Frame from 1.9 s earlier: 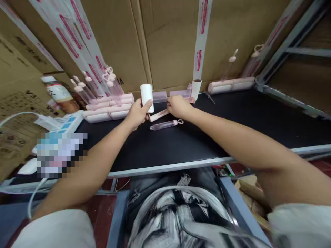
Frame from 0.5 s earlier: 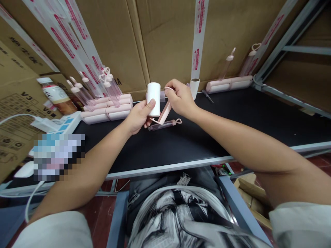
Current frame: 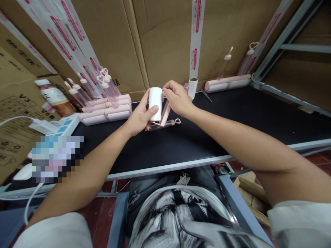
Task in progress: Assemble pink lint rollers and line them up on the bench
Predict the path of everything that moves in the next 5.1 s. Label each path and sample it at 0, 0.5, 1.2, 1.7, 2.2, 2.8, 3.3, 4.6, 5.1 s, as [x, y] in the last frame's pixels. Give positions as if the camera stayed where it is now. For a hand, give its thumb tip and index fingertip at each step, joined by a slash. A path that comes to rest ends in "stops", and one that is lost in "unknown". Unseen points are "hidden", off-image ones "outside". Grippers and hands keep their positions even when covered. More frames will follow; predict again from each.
white lint roll: [156, 103] [154, 110] [155, 112] [155, 113] [154, 110] [135, 104] [131, 106] [141, 110] [152, 70]
pink roller frame: [165, 113] [166, 115] [165, 113] [165, 115] [162, 111] [144, 103] [140, 108] [149, 111] [163, 77]
translucent handle with heart loop: [169, 123] [169, 123] [169, 123] [169, 123] [169, 123] [169, 123] [154, 114] [158, 113] [168, 89]
left hand: [161, 106]/[154, 94] [163, 115]/[150, 95] [163, 116]/[152, 96] [163, 121]/[154, 96] [158, 122]/[153, 90] [140, 102]/[136, 84] [141, 104]/[137, 90] [146, 100]/[143, 94] unknown
right hand: [164, 91]/[164, 93] [159, 97]/[160, 96] [155, 94]/[157, 91] [154, 97]/[158, 93] [163, 103]/[151, 93] [155, 107]/[153, 107] [156, 117]/[153, 116] [155, 118]/[156, 118] [160, 91]/[162, 86]

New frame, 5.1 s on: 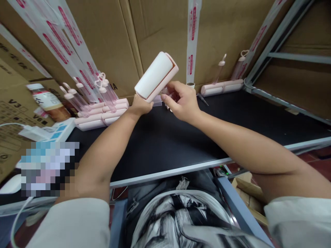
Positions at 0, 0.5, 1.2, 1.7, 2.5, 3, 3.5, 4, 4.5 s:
white lint roll: [153, 75] [152, 80] [146, 101] [145, 110] [113, 127] [86, 135] [81, 136] stops
pink roller frame: [163, 82] [162, 86] [154, 103] [153, 112] [117, 120] [88, 128] [82, 129] stops
translucent handle with heart loop: [168, 94] [167, 95] [162, 107] [161, 113] [103, 101] [67, 115] [64, 115] stops
translucent purple roller cover: [153, 105] [153, 108] [134, 101] [145, 111] [113, 129] [86, 137] [81, 138] stops
right hand: [160, 95]/[162, 90] [160, 99]/[160, 92] [160, 111]/[158, 107] [159, 117]/[162, 118] [151, 111]/[151, 117] [148, 127]/[149, 128] [151, 132]/[150, 132] [151, 133]/[149, 134] [151, 134]/[149, 135]

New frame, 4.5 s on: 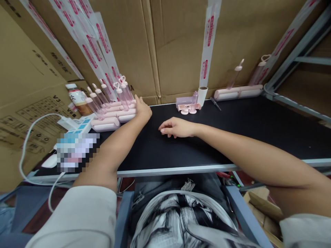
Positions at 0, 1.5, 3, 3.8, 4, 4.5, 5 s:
translucent handle with heart loop: [194, 99] [194, 99] [194, 99] [196, 99] [197, 93] [180, 99] [179, 100]
right hand: [161, 133]/[159, 134] [162, 133]/[159, 134] [167, 116]/[168, 119] [199, 92]/[201, 92] [205, 84]/[208, 85] [190, 91]/[194, 93] [188, 96]/[193, 95]

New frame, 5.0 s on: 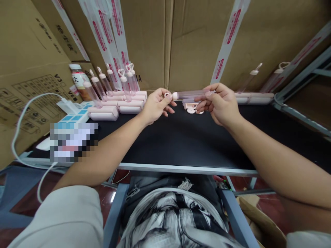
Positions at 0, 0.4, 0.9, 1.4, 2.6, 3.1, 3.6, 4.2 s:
translucent handle with heart loop: [191, 95] [186, 106] [187, 115] [187, 117] [179, 125] stops
white lint roll: [217, 95] [217, 95] [217, 95] [217, 95] [217, 95] [211, 96] [208, 85] [176, 103]
left hand: [175, 92]/[169, 97] [177, 105]/[176, 108] [182, 117]/[177, 118] [181, 118]/[174, 120] [176, 131]/[172, 129] [172, 133]/[168, 127] [181, 123]/[181, 96] [175, 111]/[175, 99]
right hand: [202, 92]/[206, 92] [193, 109]/[190, 106] [184, 121]/[183, 118] [185, 122]/[183, 118] [178, 129]/[177, 128] [210, 98]/[210, 88] [219, 76]/[219, 86] [199, 111]/[189, 103]

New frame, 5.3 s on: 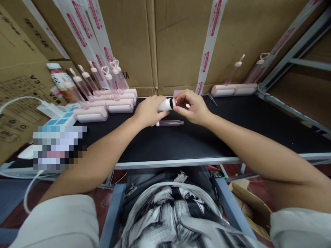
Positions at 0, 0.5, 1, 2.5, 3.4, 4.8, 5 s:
white lint roll: [166, 105] [167, 104] [163, 98] [161, 98] [164, 101] [162, 96] [164, 97]
pink roller frame: [187, 100] [187, 100] [187, 100] [187, 100] [187, 100] [188, 105] [184, 112]
round pink end cap: [174, 103] [173, 102] hidden [149, 92] [154, 93] [158, 81] [160, 82]
round pink end cap: [187, 105] [187, 105] hidden [172, 104] [172, 108] [167, 112] [168, 113]
left hand: [167, 113]/[166, 103] [169, 112]/[168, 101] [168, 105]/[164, 94] [157, 84]/[157, 94] [162, 84]/[162, 92] [163, 86]/[159, 82] [165, 86]/[161, 82]
right hand: [173, 109]/[176, 104] [173, 109]/[173, 99] [177, 110]/[173, 89] [170, 111]/[176, 109] [170, 114]/[170, 88] [187, 96]/[186, 92] [183, 99]/[186, 102]

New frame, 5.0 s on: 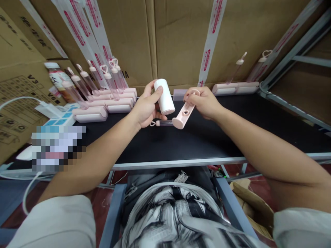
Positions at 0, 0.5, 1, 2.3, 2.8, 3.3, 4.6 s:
translucent handle with heart loop: [165, 123] hidden hidden hidden hidden hidden [177, 106]
white lint roll: [164, 96] [176, 105] [177, 107] [184, 112] [182, 112] [171, 106] [155, 105]
pink roller frame: [185, 112] [186, 115] [187, 115] [193, 117] [192, 117] [181, 103] [164, 106]
left hand: [165, 84]/[161, 81] [179, 95]/[171, 87] [182, 101]/[177, 90] [187, 121]/[180, 96] [188, 119]/[179, 92] [178, 106]/[166, 81] [168, 94]/[162, 91]
right hand: [184, 98]/[187, 101] [178, 90]/[187, 100] [184, 87]/[185, 98] [189, 88]/[184, 93] [190, 87]/[187, 93] [195, 84]/[183, 84] [173, 112]/[168, 109]

